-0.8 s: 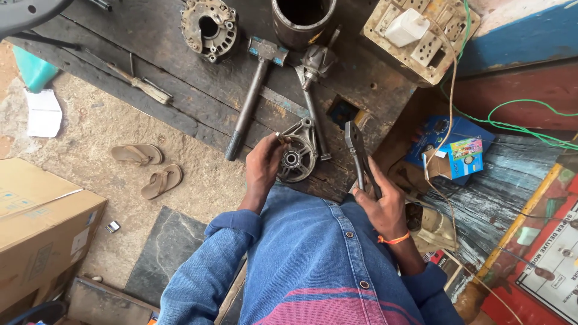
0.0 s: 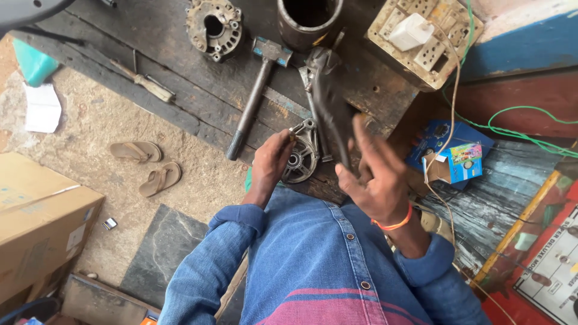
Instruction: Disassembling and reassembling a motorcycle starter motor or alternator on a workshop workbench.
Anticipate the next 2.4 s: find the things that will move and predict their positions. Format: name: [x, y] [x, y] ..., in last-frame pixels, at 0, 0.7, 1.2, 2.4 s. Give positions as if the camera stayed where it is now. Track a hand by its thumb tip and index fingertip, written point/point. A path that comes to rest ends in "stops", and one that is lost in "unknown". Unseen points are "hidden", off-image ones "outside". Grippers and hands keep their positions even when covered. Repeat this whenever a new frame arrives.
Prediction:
metal locking pliers: [334, 113] [357, 138] [355, 152] [339, 128]
small metal bolt: [294, 130] [281, 137] [280, 135] hidden
left hand: [294, 144]/[291, 133] [283, 146]/[279, 133] [284, 145]/[279, 133] [290, 151]/[286, 139]
right hand: [337, 169]/[356, 120] [355, 175]/[368, 135] [354, 188]/[368, 150] [337, 174]/[353, 130]

